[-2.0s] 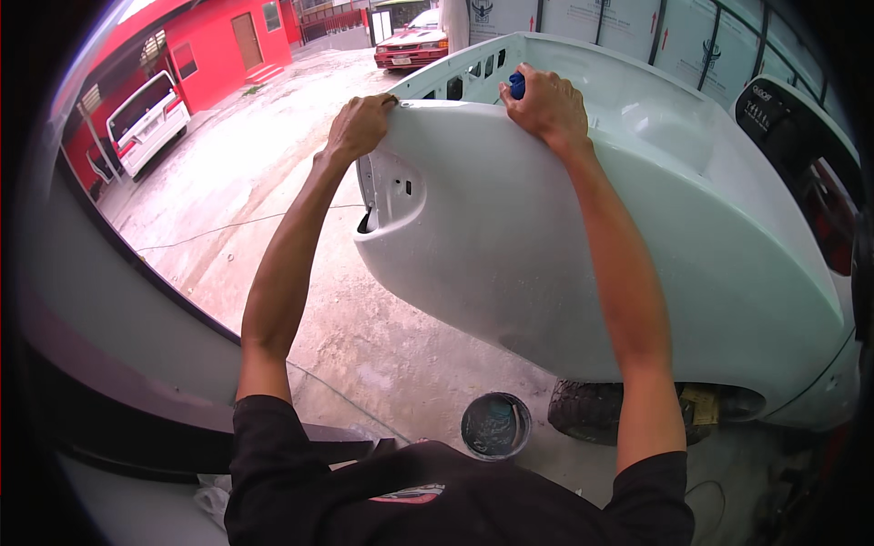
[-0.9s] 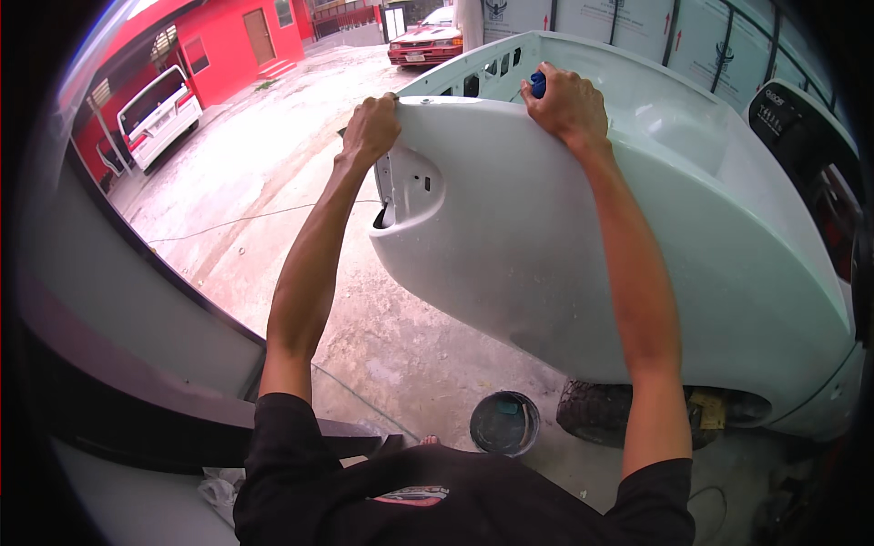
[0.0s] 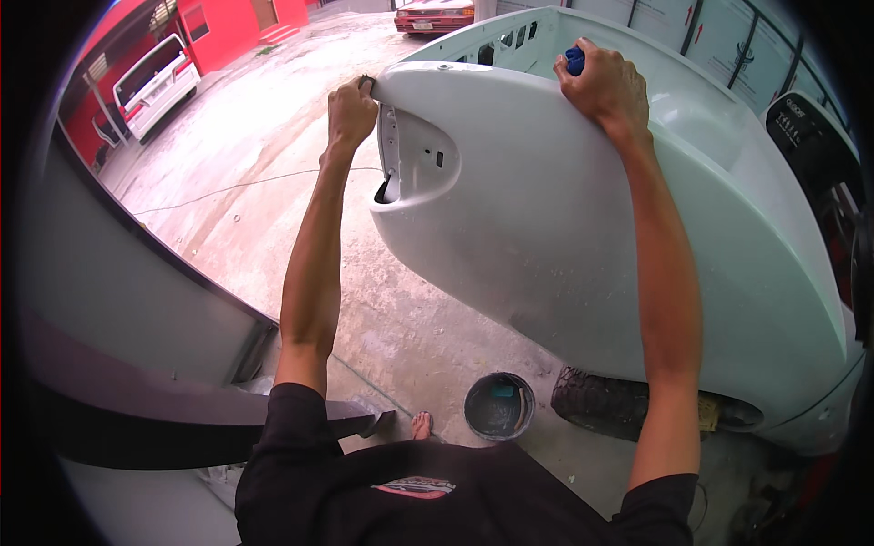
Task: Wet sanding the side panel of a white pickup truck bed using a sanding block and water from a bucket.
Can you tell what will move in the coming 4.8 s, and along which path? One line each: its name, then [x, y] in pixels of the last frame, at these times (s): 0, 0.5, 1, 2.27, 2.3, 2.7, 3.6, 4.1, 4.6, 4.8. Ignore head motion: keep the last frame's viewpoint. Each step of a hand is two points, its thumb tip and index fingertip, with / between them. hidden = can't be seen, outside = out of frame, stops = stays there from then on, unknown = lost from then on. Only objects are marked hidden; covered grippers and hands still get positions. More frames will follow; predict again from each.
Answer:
blue-topped spray bottle: [575, 61] [576, 63] [578, 62] [560, 61] [559, 60] [567, 59] [557, 56] stops
dark gray sandpaper: [366, 83] [371, 76] [371, 82] [375, 76] [384, 76] [442, 64] [419, 60] [390, 52] [402, 53] [399, 54]
left hand: [368, 82]/[370, 84] [374, 78]/[376, 81] [373, 84]/[376, 87] [405, 73]/[412, 65] [413, 73]/[421, 63] [451, 68]/[462, 64] [457, 65]/[454, 66] [435, 63]/[439, 62] stops

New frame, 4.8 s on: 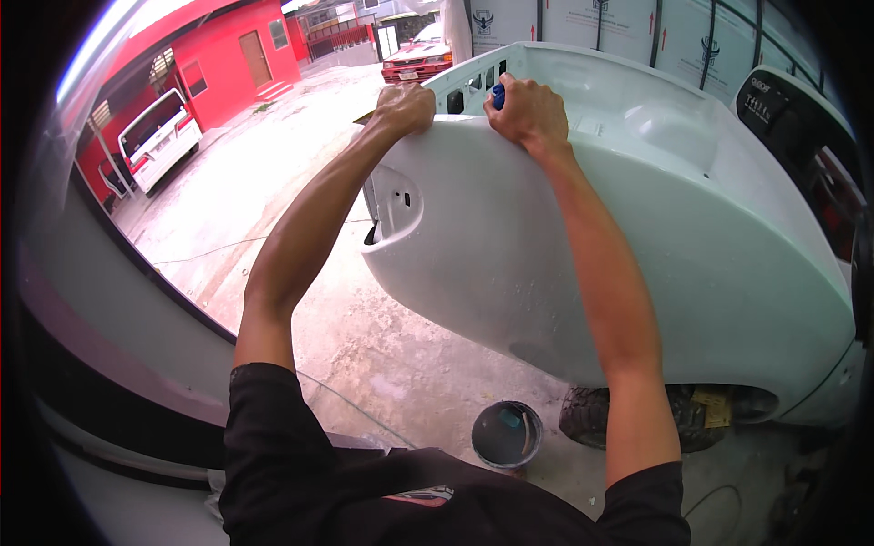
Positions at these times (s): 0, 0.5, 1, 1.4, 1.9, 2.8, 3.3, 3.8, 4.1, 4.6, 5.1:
blue-topped spray bottle: [498, 97] [498, 99] [502, 95] [494, 93] [509, 97] [511, 93] [459, 99] [507, 107] [517, 142] [475, 92] [518, 85]
dark gray sandpaper: [374, 115] [375, 105] [379, 120] [367, 119] [403, 150] [371, 139] [376, 178] [430, 163] [413, 167] [454, 169] [413, 123]
left hand: [406, 119]/[409, 116] [396, 116]/[395, 115] [379, 125]/[387, 117] [368, 129]/[379, 114] [396, 160]/[394, 134] [392, 150]/[387, 129] [431, 156]/[424, 131] [460, 160]/[464, 136] [452, 161]/[447, 130] [472, 159]/[478, 127] [424, 125]/[431, 104]
right hand: [495, 99]/[508, 96] [495, 102]/[508, 98] [496, 98]/[509, 94] [493, 99]/[506, 93] [500, 101]/[512, 92] [504, 98]/[517, 89] [492, 96]/[505, 85] [503, 111]/[499, 94] [511, 141]/[508, 124] [442, 90]/[463, 84] [502, 96]/[513, 84]

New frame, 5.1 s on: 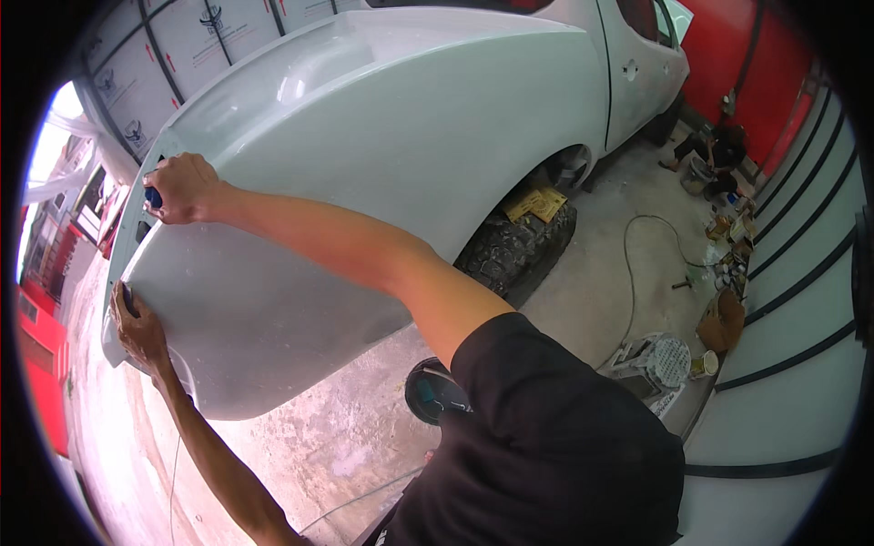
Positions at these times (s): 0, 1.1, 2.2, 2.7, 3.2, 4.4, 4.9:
blue-topped spray bottle: [153, 197] [250, 99] [248, 100] [248, 101] [252, 99] [283, 91] [247, 103]
dark gray sandpaper: [128, 300] [109, 298] [129, 261] [104, 289] [111, 294] [100, 288] [112, 306]
left hand: [135, 294]/[126, 273] [118, 288]/[114, 275] [128, 269]/[125, 251] [108, 295]/[105, 278] [115, 295]/[113, 275] [104, 282]/[105, 275] [126, 297]/[122, 283]
right hand: [150, 218]/[151, 199] [247, 112]/[258, 91] [243, 117]/[254, 95] [242, 117]/[251, 95] [245, 116]/[257, 94] [264, 95]/[278, 87] [250, 111]/[261, 94]

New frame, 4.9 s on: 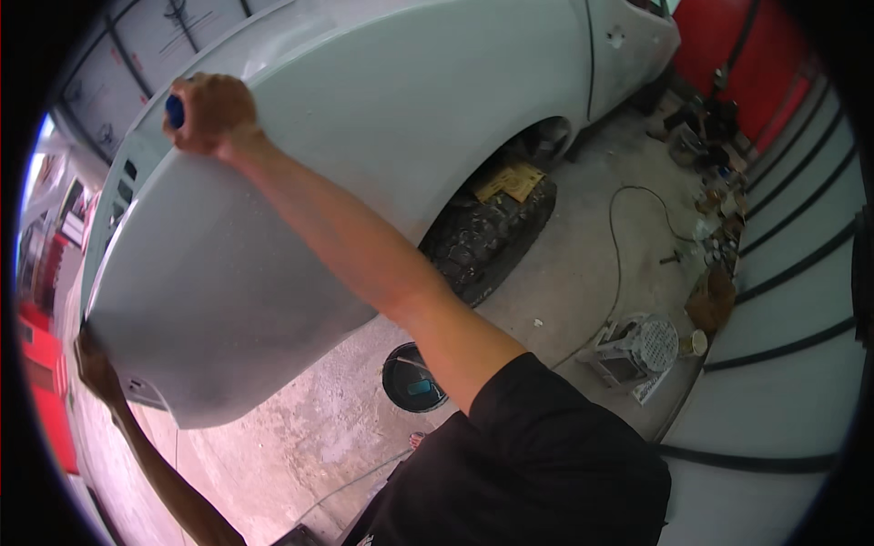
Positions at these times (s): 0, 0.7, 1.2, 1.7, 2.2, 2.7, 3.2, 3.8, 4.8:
blue-topped spray bottle: [175, 111] [197, 99] [209, 88] [229, 76] [226, 78] [222, 79] [220, 81] [216, 89] [233, 76]
dark gray sandpaper: [86, 333] [90, 304] [95, 286] [109, 272] [93, 306] [89, 317] [89, 316] [98, 331] [91, 303]
left hand: [97, 322]/[91, 308] [85, 313]/[86, 304] [95, 284]/[98, 282] [115, 257]/[117, 255] [96, 295]/[97, 293] [94, 320]/[94, 313] [92, 318]/[98, 327] [123, 348]/[94, 313] [95, 297]/[95, 310]
right hand: [178, 119]/[189, 97] [185, 110]/[198, 85] [189, 100]/[205, 87] [205, 91]/[220, 78] [205, 91]/[220, 77] [201, 92]/[216, 77] [198, 93]/[212, 78] [199, 99]/[212, 83] [211, 86]/[225, 73]

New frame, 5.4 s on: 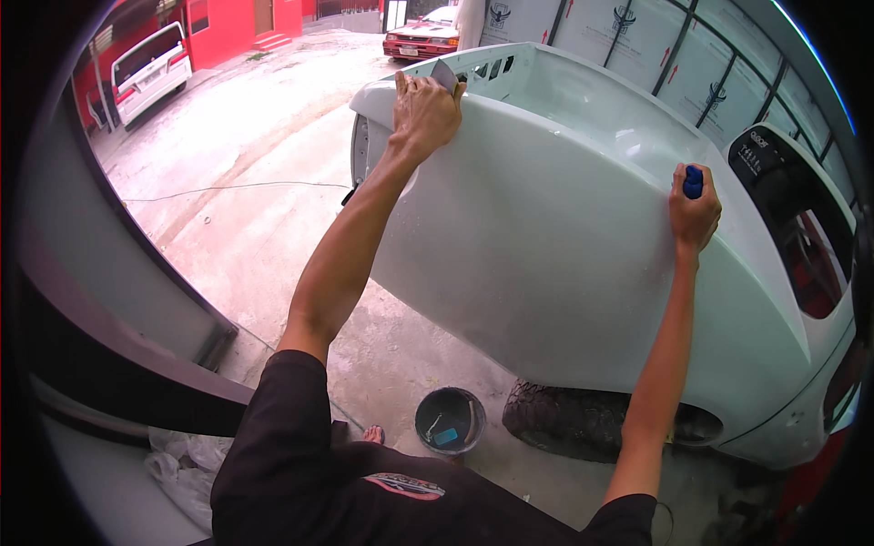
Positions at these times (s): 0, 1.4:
dark gray sandpaper: [444, 76] [403, 74]
left hand: [466, 92]/[431, 87] [396, 90]/[391, 96]

